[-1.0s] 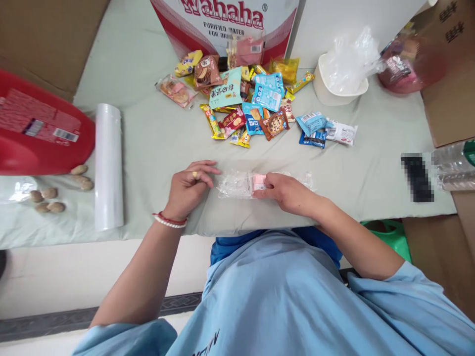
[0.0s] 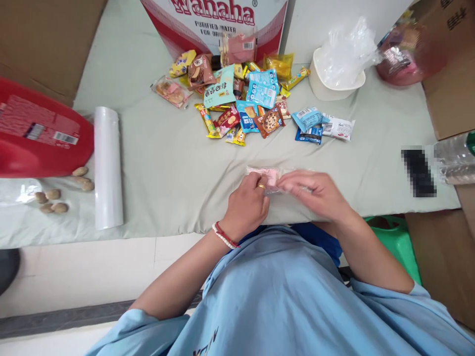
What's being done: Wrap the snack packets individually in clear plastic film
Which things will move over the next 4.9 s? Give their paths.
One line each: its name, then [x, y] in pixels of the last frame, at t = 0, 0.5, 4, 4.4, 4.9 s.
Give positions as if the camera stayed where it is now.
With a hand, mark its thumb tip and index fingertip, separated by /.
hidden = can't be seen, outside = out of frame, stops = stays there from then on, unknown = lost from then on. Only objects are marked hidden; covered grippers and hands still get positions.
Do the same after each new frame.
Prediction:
pink snack packet: [266, 177] [266, 178] [419, 50] stops
clear plastic film sheet: hidden hidden [351, 94] [281, 171] [287, 173]
left hand: [264, 195]/[269, 184] [264, 196]/[269, 182] [224, 182]/[227, 174] [274, 157]/[265, 162] [259, 176]/[257, 176]
right hand: [284, 185]/[274, 186] [297, 176]/[296, 179] [356, 98]/[351, 104] [295, 166]/[294, 172] [314, 162]/[310, 166]

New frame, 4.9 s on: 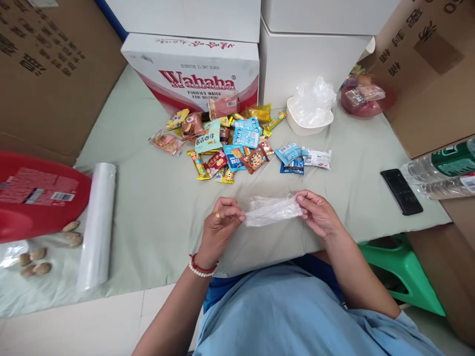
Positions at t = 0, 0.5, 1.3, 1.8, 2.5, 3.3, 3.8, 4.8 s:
clear plastic film sheet: [272, 210] [271, 216] [265, 205] [265, 225] [262, 228] [249, 220] [254, 225] [253, 220]
left hand: [246, 217]/[244, 216] [247, 240]/[250, 239] [229, 197]/[226, 198] [221, 216]/[219, 214] [222, 201]/[230, 217] [222, 195]/[216, 203] [172, 236]/[173, 232] [230, 213]/[225, 196]
right hand: [297, 198]/[295, 199] [284, 199]/[285, 200] [311, 224]/[306, 225] [312, 202]/[302, 203] [248, 206]/[247, 208] [274, 235]/[264, 238] [311, 258]/[305, 260] [268, 223]/[261, 207]

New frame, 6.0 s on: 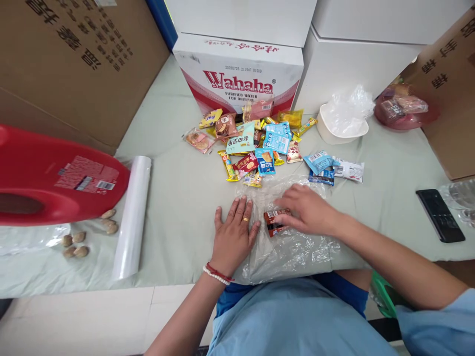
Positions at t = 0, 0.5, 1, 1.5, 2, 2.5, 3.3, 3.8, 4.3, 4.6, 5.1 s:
clear plastic film sheet: [288, 229] [289, 229] [288, 226] [289, 228] [287, 230] [285, 230] [285, 228] [286, 227] [283, 228] [279, 224] [274, 211]
brown cookie packet: hidden hidden hidden [263, 126] [278, 216] [277, 219] [282, 219] [279, 218] [283, 219] stops
pink-brown chocolate wafer packet: [226, 126] [224, 128] [289, 145] [292, 146] stops
right hand: [273, 217]/[272, 205] [221, 131]/[220, 128] [284, 148]/[280, 145] [264, 135]/[264, 130] [286, 217]/[277, 209] [281, 232]/[269, 212] [288, 228]/[276, 211] [284, 228]/[275, 211] [318, 263]/[311, 243] [322, 256]/[317, 256] [309, 206]/[310, 209]

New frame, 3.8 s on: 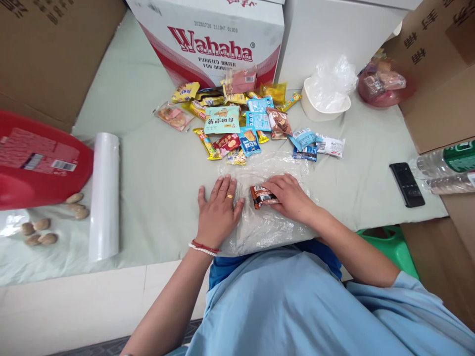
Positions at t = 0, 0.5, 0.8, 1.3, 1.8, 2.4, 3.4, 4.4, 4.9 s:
clear plastic film sheet: [271, 203] [267, 202] [264, 200] [259, 188] [272, 184] [251, 189] [252, 200] [262, 190] [260, 186]
brown cookie packet: [263, 194] [267, 194] [267, 194] [267, 194] [270, 189] [264, 183] [267, 189] [265, 194] [265, 194]
left hand: [242, 199]/[237, 180] [231, 229]/[237, 212] [233, 244]/[235, 239] [219, 193]/[217, 196] [263, 214]/[274, 203] [225, 183]/[226, 186] [236, 204]/[238, 188] [214, 231]/[230, 215] [216, 195]/[213, 193]
right hand: [269, 203]/[260, 187] [300, 230]/[293, 213] [304, 225]/[300, 226] [292, 180]/[293, 184] [275, 158]/[274, 148] [269, 191]/[262, 174] [268, 199]/[265, 183] [289, 219]/[286, 220] [279, 187]/[285, 193]

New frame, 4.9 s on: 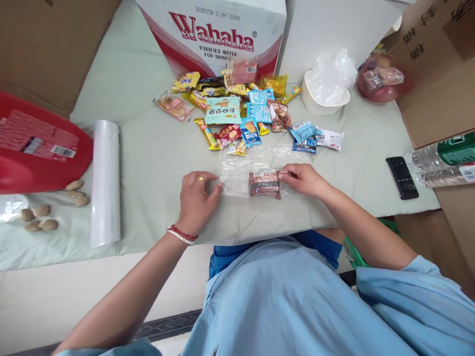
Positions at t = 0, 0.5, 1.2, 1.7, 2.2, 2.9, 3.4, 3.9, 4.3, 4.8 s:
clear plastic film sheet: [260, 176] [263, 172] [269, 171] [249, 176] [259, 184] [266, 178] [274, 185] [263, 180] [265, 180] [288, 175]
brown cookie packet: [264, 185] [269, 186] [269, 182] [258, 179] [259, 184] [262, 179] [265, 181] [262, 179] [264, 180] [290, 175]
brown cookie packet: [264, 183] [269, 184] [269, 181] [258, 177] [260, 182] [261, 179] [264, 181] [261, 179] [264, 180] [286, 180]
left hand: [216, 183]/[214, 182] [268, 191]/[276, 183] [269, 192]/[276, 183] [260, 195]/[268, 189] [229, 166]/[227, 170] [263, 186]/[269, 184] [266, 198]/[269, 181] [259, 198]/[265, 183] [266, 188]/[260, 176] [273, 199]/[274, 192]
right hand: [278, 176]/[284, 183] [277, 181]/[273, 178] [267, 153]/[267, 154] [267, 192]/[248, 183] [258, 208]/[249, 196] [268, 210]/[261, 207] [291, 192]/[290, 192] [262, 172]/[262, 176] [270, 176]/[270, 181] [294, 179]/[289, 173]

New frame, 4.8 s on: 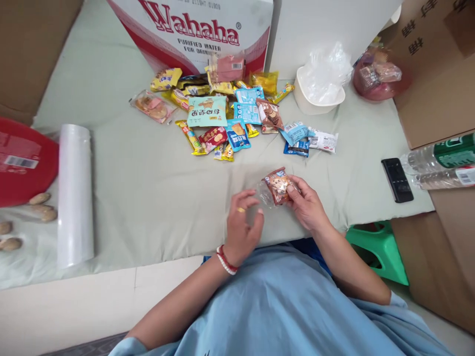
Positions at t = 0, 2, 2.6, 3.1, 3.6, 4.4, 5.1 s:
clear plastic film sheet: [275, 188] [373, 63] [375, 58] stops
brown cookie packet: [278, 187] [373, 63] [375, 57] stops
brown cookie packet: [278, 186] [373, 64] hidden hidden hidden hidden hidden
clear plastic film sheet: hidden hidden hidden [331, 56] [242, 159] [251, 159] [254, 170]
crumpled clear plastic film: hidden hidden hidden [336, 42] [253, 148] [299, 98] [329, 65]
right hand: [286, 187]/[282, 178] [371, 78]/[367, 79] [322, 91]/[325, 67] [348, 59]/[350, 62] [269, 156]/[275, 161] unknown

